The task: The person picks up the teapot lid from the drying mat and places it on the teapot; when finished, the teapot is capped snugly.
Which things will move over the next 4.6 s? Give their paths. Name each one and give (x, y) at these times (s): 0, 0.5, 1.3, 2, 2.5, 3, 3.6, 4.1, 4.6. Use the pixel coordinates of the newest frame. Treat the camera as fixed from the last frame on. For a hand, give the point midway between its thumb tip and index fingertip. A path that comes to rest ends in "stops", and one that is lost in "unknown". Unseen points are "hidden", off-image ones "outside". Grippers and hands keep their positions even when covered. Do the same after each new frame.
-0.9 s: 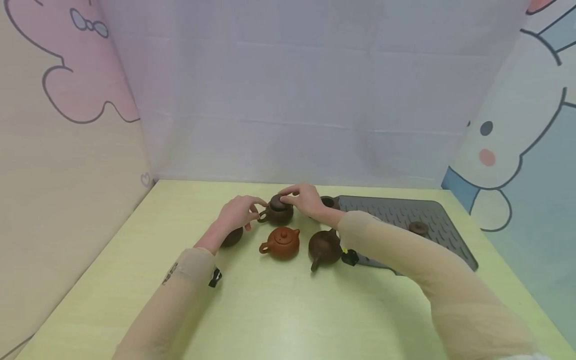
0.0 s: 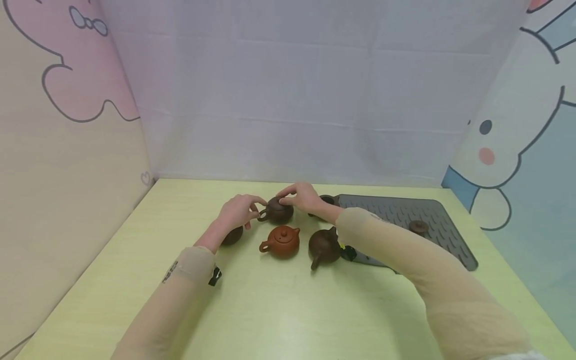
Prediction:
dark brown teapot lid: (419, 227) (419, 227) (419, 227) (419, 227) (419, 227) (419, 227) (417, 227) (417, 227) (410, 217)
left hand: (262, 211) (262, 211) (263, 203) (302, 197) (315, 206) stops
right hand: (277, 199) (279, 199) (305, 192) (337, 182) (365, 181) (414, 202) (418, 221) (415, 222) (406, 213)

